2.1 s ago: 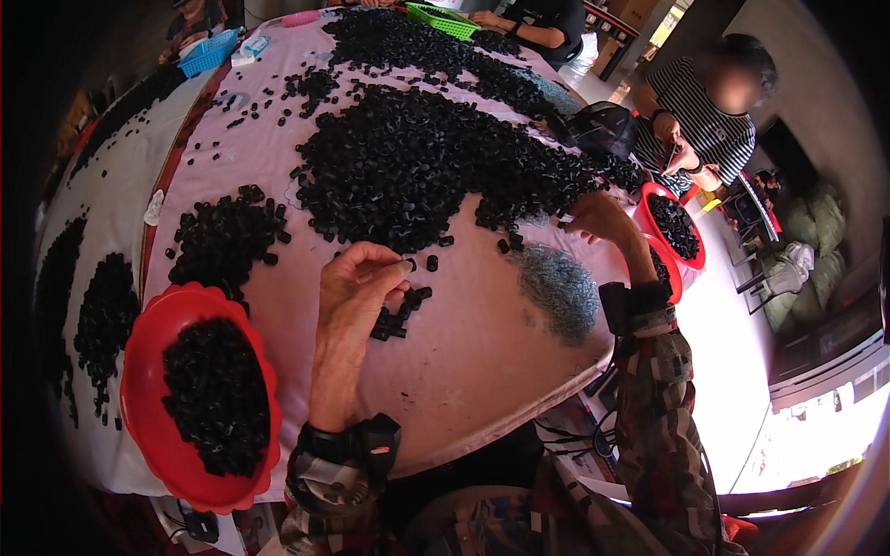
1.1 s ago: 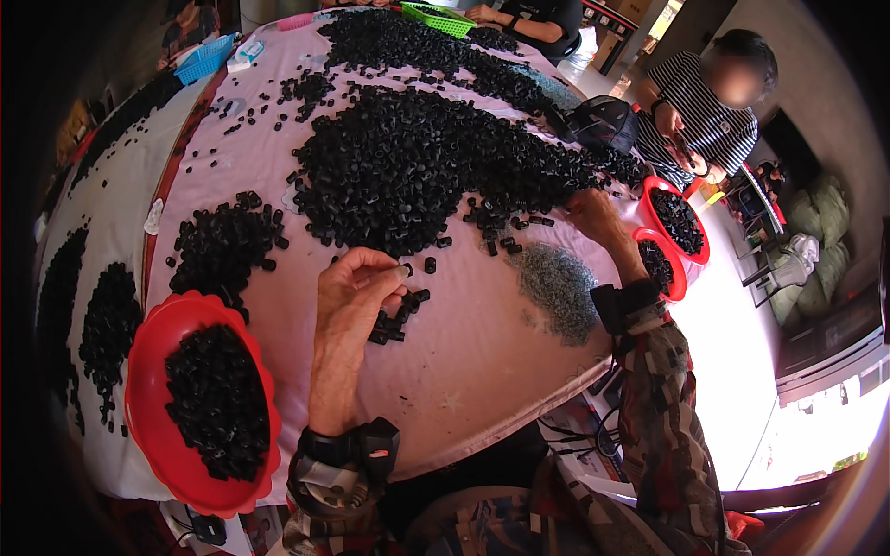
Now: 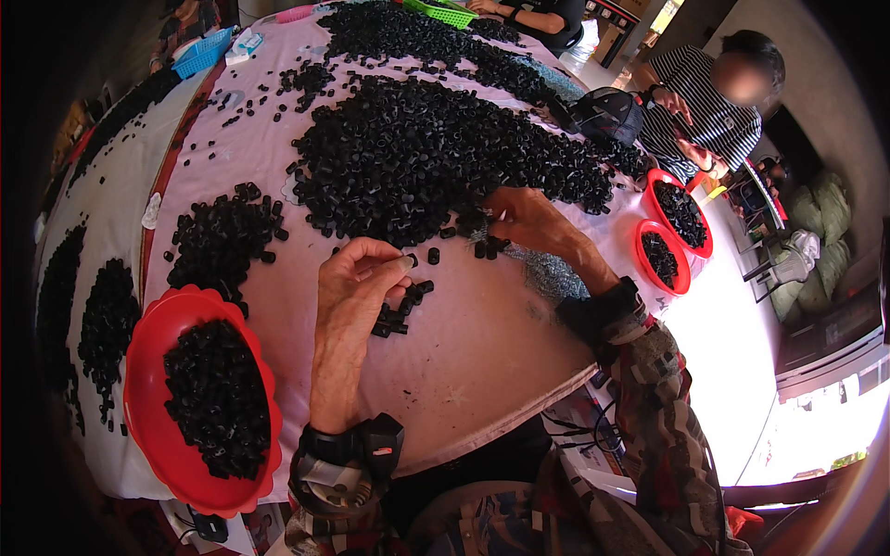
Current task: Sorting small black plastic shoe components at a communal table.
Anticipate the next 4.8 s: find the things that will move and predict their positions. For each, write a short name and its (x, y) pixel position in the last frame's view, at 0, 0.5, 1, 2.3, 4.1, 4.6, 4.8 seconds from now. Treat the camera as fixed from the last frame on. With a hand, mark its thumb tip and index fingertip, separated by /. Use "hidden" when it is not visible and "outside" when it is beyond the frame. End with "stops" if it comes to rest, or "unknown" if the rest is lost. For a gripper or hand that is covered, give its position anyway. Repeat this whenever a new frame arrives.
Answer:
right hand: (499, 230)/(489, 208) (540, 193)/(530, 181) (535, 197)/(524, 179) (524, 211)/(523, 199) (499, 224)/(481, 201) (474, 236)/(461, 215) (506, 254)/(498, 228)

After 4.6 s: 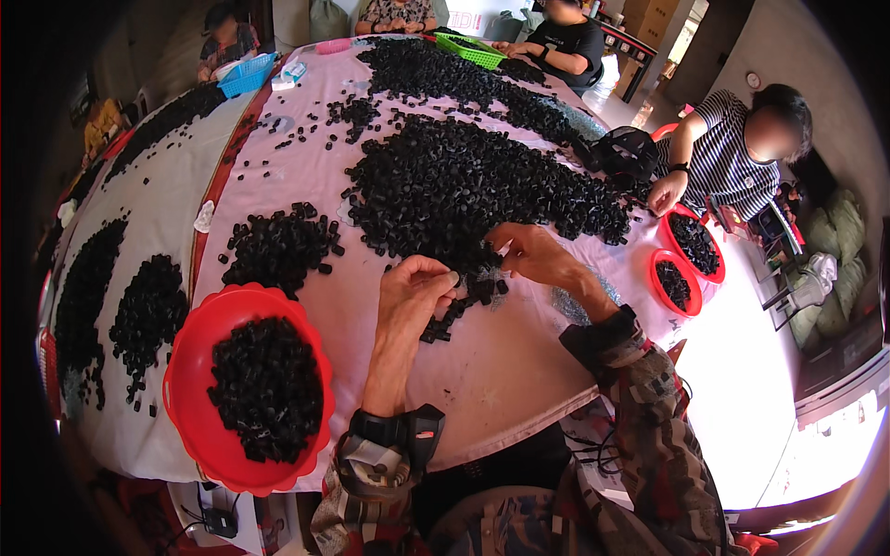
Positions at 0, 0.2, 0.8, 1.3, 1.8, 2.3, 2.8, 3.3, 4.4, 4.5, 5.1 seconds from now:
small black plastic piece: (456, 277) (462, 277) (438, 271) (418, 260) (394, 260) (405, 263) (424, 262) (430, 261) (445, 267) stops
left hand: (455, 276)/(450, 273) (460, 275)/(454, 272) (438, 268)/(433, 268) (412, 257)/(407, 256) (385, 256)/(377, 253) (401, 261)/(393, 260) (418, 262)/(412, 261) (424, 261)/(419, 262) (438, 265)/(434, 266) (440, 267)/(436, 267) (430, 275)/(432, 264)
right hand: (509, 262)/(498, 244) (537, 278)/(530, 256) (488, 291)/(494, 265) (473, 310)/(467, 288) (439, 321)/(427, 308) (518, 252)/(512, 250) (523, 236)/(515, 218) (567, 216)/(557, 209) (515, 253)/(509, 244) (516, 254)/(509, 244) (472, 259)/(467, 254)

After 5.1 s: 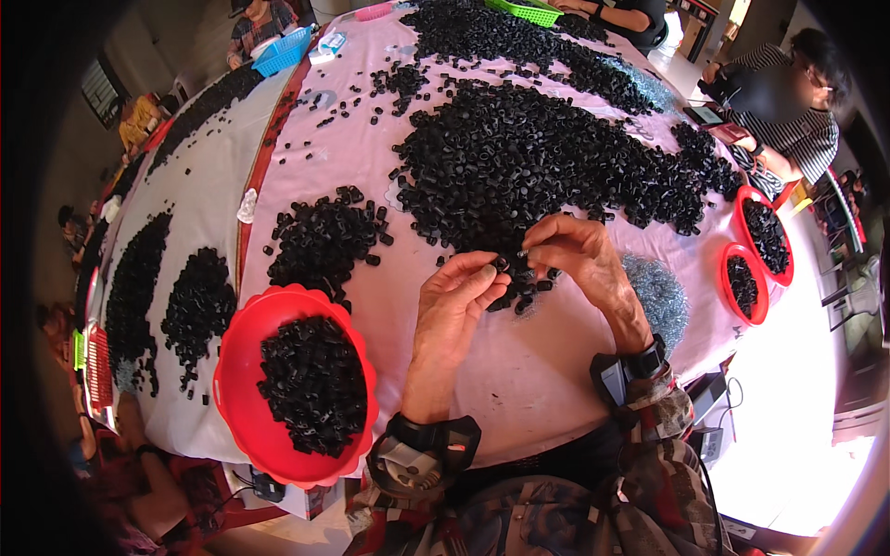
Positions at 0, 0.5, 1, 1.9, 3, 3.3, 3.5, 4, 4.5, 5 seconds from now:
small black plastic piece: (499, 264) (515, 269) (512, 267) (504, 262) (449, 243) (454, 242) (457, 243) (459, 247) stops
left hand: (488, 271)/(490, 257) (504, 272)/(505, 261) (503, 272)/(504, 261) (493, 266)/(494, 255) (439, 250)/(441, 234) (447, 251)/(447, 233) (449, 251)/(450, 234) (453, 251)/(452, 239) stops
right hand: (535, 253)/(530, 247) (533, 267)/(530, 263) (526, 262)/(525, 263) (515, 260)/(515, 257) (511, 292)/(503, 289) (531, 260)/(524, 253) (528, 260)/(518, 252) (501, 267)/(497, 265) (499, 277)/(495, 270) (503, 285)/(499, 276)

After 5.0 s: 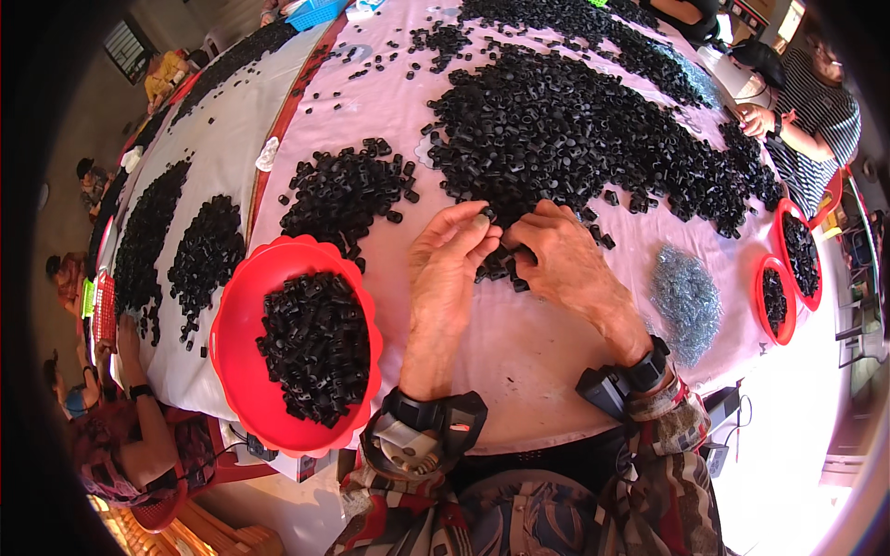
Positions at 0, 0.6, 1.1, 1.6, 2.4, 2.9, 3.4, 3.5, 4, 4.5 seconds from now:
small black plastic piece: (488, 214) (506, 222) (482, 213) (479, 212) (468, 211) (466, 209) (509, 222) (523, 224) stops
left hand: (479, 222)/(480, 206) (495, 227)/(499, 213) (470, 218)/(473, 206) (470, 216)/(470, 204) (459, 220)/(458, 205) (459, 217)/(457, 205) (498, 230)/(498, 213) (510, 232)/(511, 216) (518, 237)/(516, 220) (517, 238)/(515, 221)
right hand: (527, 260)/(523, 250) (535, 236)/(532, 217) (532, 248)/(525, 242) (493, 294)/(496, 283) (489, 300)/(484, 289) (491, 308)/(489, 295) (549, 216)/(543, 205) (550, 213)/(542, 202) (540, 220)/(535, 211) (532, 223)/(533, 219)

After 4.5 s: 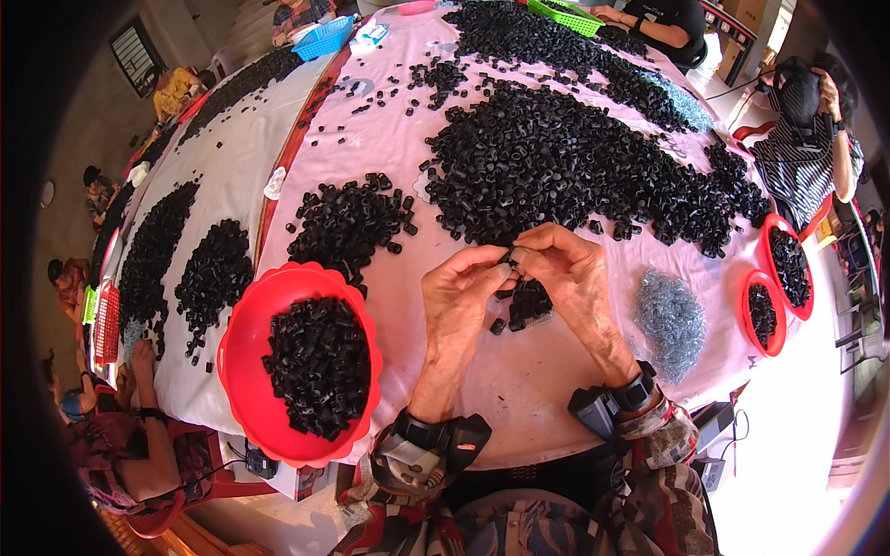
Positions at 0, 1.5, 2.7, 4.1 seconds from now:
left hand: (505, 267)/(504, 252) (501, 265)/(500, 259) (513, 259)/(510, 252) (476, 290)/(481, 275)
right hand: (519, 253)/(520, 249) (513, 281)/(525, 262) (517, 274)/(528, 251) (581, 281)/(572, 280)

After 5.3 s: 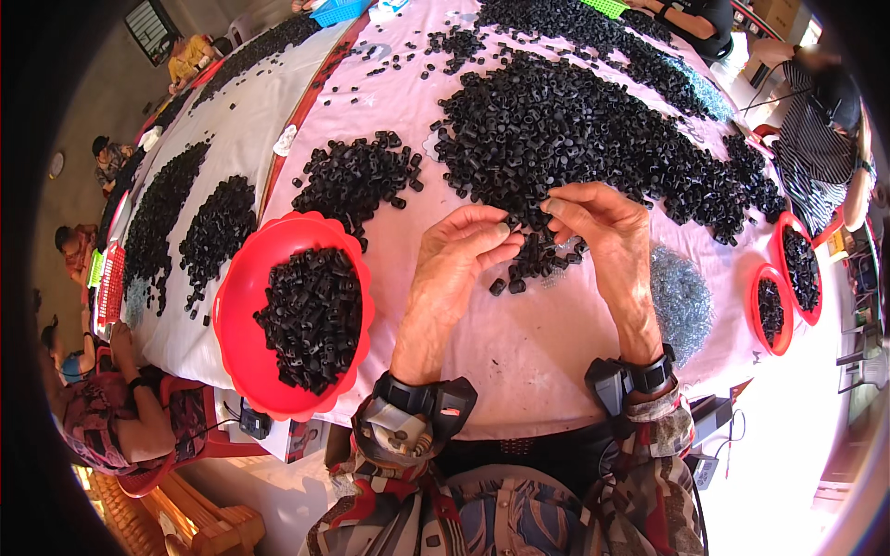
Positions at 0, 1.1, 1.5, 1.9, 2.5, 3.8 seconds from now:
small black plastic piece: (512, 222) (499, 220) (468, 206) (471, 204) (476, 204) (509, 222)
left hand: (500, 229)/(503, 216) (494, 230)/(494, 214) (462, 215)/(460, 198) (464, 213)/(461, 201) (469, 212)/(468, 201) (499, 227)/(502, 216)
right hand: (554, 208)/(551, 197) (537, 220)/(535, 212) (565, 215)/(561, 207) (560, 218)/(552, 211) (528, 231)/(525, 225) (528, 218)/(521, 204)

